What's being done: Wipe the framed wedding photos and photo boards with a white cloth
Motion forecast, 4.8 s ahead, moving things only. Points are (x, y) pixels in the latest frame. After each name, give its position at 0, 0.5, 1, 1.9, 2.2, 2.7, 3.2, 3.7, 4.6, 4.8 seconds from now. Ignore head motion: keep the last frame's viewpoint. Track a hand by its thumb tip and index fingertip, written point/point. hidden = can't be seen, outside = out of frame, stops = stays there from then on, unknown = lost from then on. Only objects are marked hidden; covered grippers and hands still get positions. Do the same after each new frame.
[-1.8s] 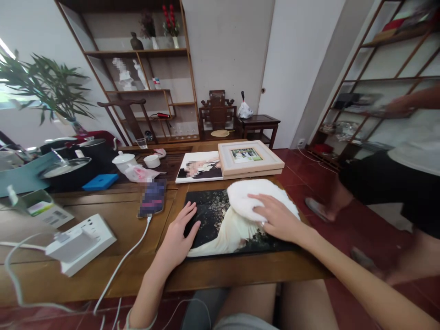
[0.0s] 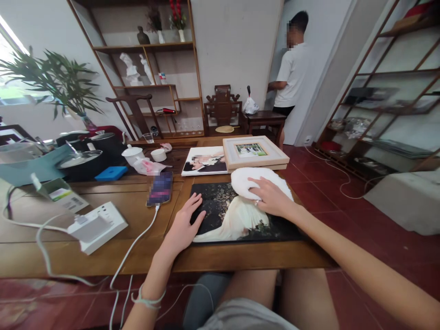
fluffy white cloth: (261, 186) (244, 220) (258, 199) (268, 198) (271, 230) (268, 189) (249, 211) (248, 220) (239, 225) (245, 225)
right hand: (257, 200)/(246, 195) (246, 251)/(230, 244) (254, 221)/(240, 214) (264, 217)/(255, 213) (283, 264)/(267, 264) (263, 205)/(254, 200) (252, 238)/(237, 232) (241, 253)/(227, 244) (229, 260)/(217, 249) (246, 259)/(228, 252)

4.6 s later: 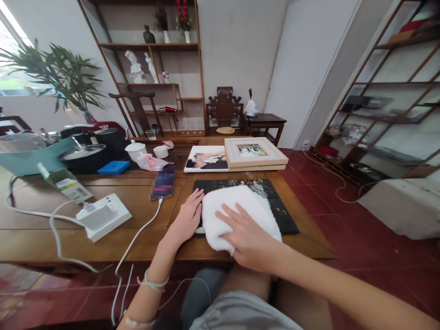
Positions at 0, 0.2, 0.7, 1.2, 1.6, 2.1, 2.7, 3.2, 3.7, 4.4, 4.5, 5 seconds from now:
fluffy white cloth: (240, 217) (246, 217) (232, 208) (277, 208) (246, 186) (237, 184) (267, 188) (267, 205) (271, 186) (268, 182) (266, 182) (275, 204)
left hand: (202, 204)/(209, 194) (202, 203)/(208, 195) (199, 198)/(205, 188) (209, 206)/(212, 198) (210, 208)/(212, 201) stops
right hand: (230, 249)/(219, 239) (246, 248)/(229, 242) (224, 235)/(211, 229) (269, 225)/(262, 223) (231, 194)/(228, 195) (229, 194)/(223, 189) (258, 198)/(252, 197) (266, 228)/(258, 228) (265, 196)/(260, 197) (260, 191)/(254, 187) (258, 191)/(252, 187) (272, 219)/(264, 216)

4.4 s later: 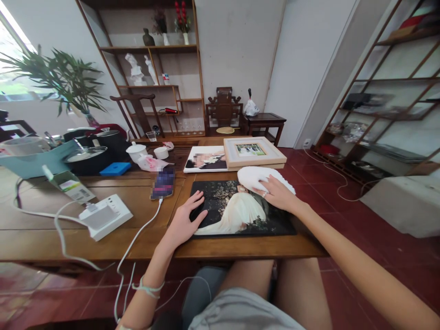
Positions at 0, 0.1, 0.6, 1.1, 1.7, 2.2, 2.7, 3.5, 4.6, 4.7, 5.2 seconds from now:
fluffy white cloth: (265, 182) (264, 181) (272, 203) (270, 207) (259, 183) (253, 208) (251, 210) (241, 204) (256, 212) (267, 200) (228, 219)
left hand: (207, 210)/(208, 199) (207, 211)/(208, 199) (207, 210)/(207, 198) (207, 210)/(207, 197) (207, 210)/(207, 199) (207, 210)/(209, 199) (207, 210)/(209, 199) (203, 207)/(208, 197) (203, 206)/(207, 198) (203, 206)/(207, 198) (195, 201)/(202, 189)
right hand: (258, 190)/(252, 187) (256, 190)/(250, 186) (269, 217)/(261, 214) (268, 231)/(256, 228) (246, 196)/(242, 191) (247, 230)/(239, 224) (243, 236)/(234, 230) (227, 230)/(220, 221) (252, 235)/(242, 229) (255, 213)/(250, 208) (221, 253)/(210, 246)

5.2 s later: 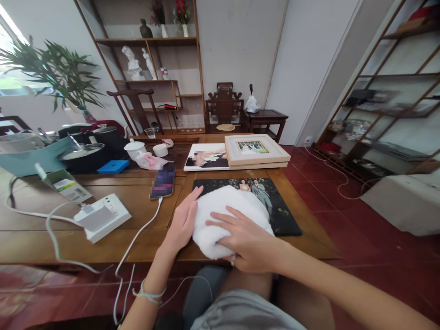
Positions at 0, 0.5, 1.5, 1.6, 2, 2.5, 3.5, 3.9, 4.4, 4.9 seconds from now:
fluffy white cloth: (232, 221) (290, 207) (262, 182) (267, 182) (266, 231) (267, 183) (271, 189) (258, 214) (261, 192) (249, 198)
left hand: (197, 201)/(204, 189) (208, 209)/(213, 201) stops
right hand: (225, 257)/(213, 249) (273, 219)/(270, 214) (250, 189)/(246, 185) (255, 190)/(252, 188) (265, 270)/(259, 267) (255, 189)/(252, 186) (258, 201)/(254, 197) (247, 236)/(241, 230) (246, 202)/(242, 198) (236, 213)/(232, 205)

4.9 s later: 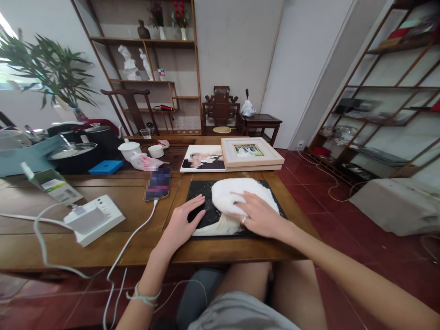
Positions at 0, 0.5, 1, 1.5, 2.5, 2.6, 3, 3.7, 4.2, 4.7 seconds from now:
fluffy white cloth: (244, 199) (245, 209) (237, 184) (245, 230) (236, 226) (252, 225) (272, 198) (243, 186) (269, 213) (262, 188)
left hand: (206, 210)/(208, 200) (204, 208)/(208, 200) (203, 208)/(208, 200) (204, 208)/(208, 200) (198, 205)/(203, 193) (202, 207)/(205, 196) (206, 211)/(211, 204) stops
right hand: (231, 214)/(228, 207) (233, 233)/(225, 226) (224, 197)/(220, 193) (235, 267)/(224, 255) (231, 262)/(220, 250) (250, 258)/(239, 251) (255, 199)/(250, 202) (230, 188)/(228, 182) (262, 238)/(256, 236) (251, 195)/(249, 191)

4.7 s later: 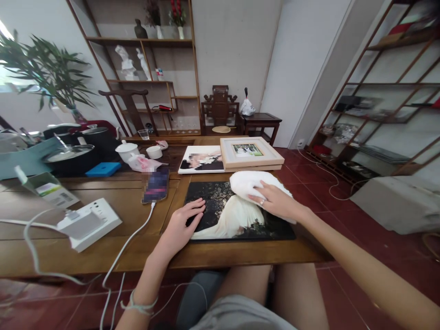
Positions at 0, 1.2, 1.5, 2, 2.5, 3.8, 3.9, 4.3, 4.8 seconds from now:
fluffy white cloth: (261, 190) (251, 196) (244, 230) (234, 189) (239, 225) (266, 192) (258, 191) (228, 225) (277, 201)
left hand: (203, 214)/(210, 210) (202, 213)/(209, 210) (203, 213)/(209, 211) (202, 213)/(207, 205) (201, 212)/(206, 204) (201, 212)/(206, 205) (199, 210)/(205, 200) (195, 209)/(202, 196) (202, 214)/(208, 205)
right hand: (250, 197)/(248, 193) (236, 213)/(232, 209) (234, 267)/(225, 256) (216, 203)/(213, 196) (228, 258)/(218, 248) (251, 197)/(245, 193) (240, 199)/(236, 195) (217, 264)/(205, 254) (266, 211)/(260, 206)

